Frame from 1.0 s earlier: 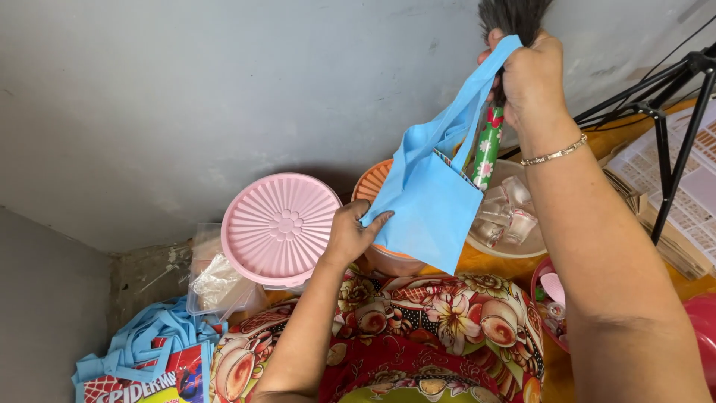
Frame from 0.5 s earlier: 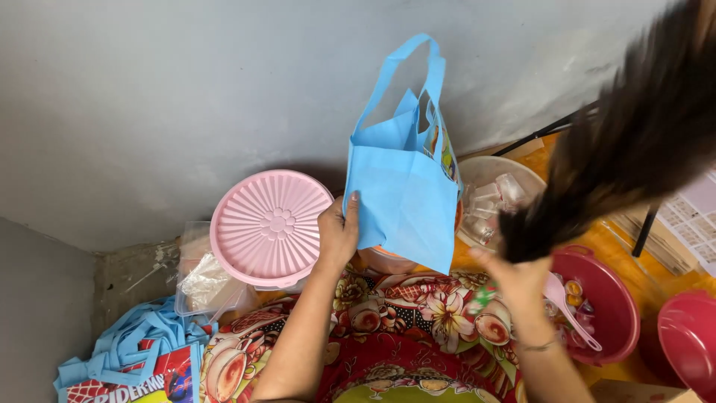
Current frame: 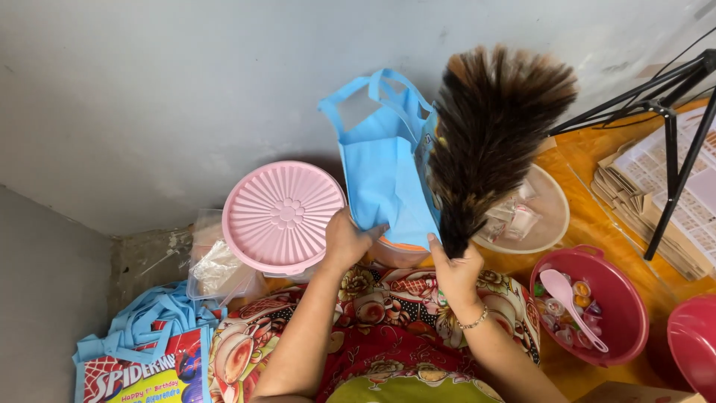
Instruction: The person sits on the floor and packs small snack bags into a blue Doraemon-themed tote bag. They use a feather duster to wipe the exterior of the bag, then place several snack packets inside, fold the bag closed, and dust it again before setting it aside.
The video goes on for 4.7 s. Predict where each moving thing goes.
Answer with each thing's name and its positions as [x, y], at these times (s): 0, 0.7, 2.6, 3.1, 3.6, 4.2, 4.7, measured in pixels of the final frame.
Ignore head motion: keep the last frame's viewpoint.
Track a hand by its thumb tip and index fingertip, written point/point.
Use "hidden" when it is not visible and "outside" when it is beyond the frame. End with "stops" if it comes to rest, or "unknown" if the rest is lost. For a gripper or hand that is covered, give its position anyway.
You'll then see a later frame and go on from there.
blue Doraemon tote bag: [386, 179] [402, 207] [388, 174] [387, 175] [391, 168] [399, 168] [416, 189]
feather duster with green handle: [483, 168] [419, 179] [424, 173] [434, 194] [432, 208] [530, 297] [465, 278]
left hand: [383, 229]/[368, 212] [391, 209]/[376, 172] [348, 150]/[347, 144] [358, 152]/[370, 150] [360, 147]/[373, 145] [361, 149]/[375, 144] [383, 185]/[377, 207]
right hand: [429, 237]/[436, 236] [408, 243]/[417, 230] [465, 266]/[462, 274] [466, 288]/[463, 293] [474, 297]/[470, 304] [584, 349]/[589, 346] [492, 257]/[499, 240]

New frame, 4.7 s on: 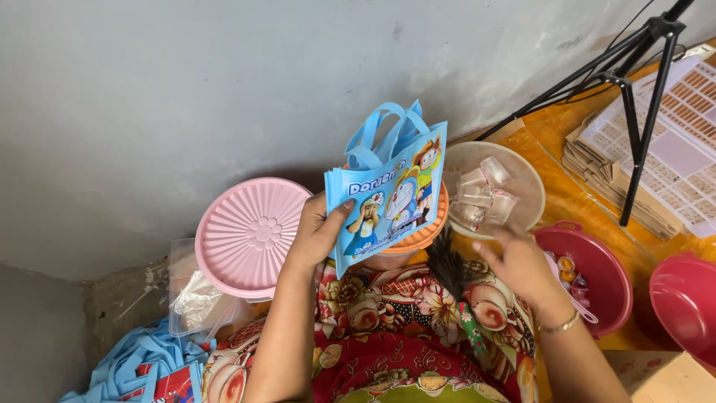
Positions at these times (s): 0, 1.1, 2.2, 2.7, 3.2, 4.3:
blue Doraemon tote bag: [388, 196] [369, 199] [375, 188] [669, 244] outside [633, 388]
left hand: [354, 196]/[352, 220] [322, 188]/[327, 205] [312, 165]/[314, 195] [606, 306]/[583, 309] outside outside
right hand: [476, 249]/[481, 231] [416, 150]/[416, 135] [431, 132]/[437, 129] unknown

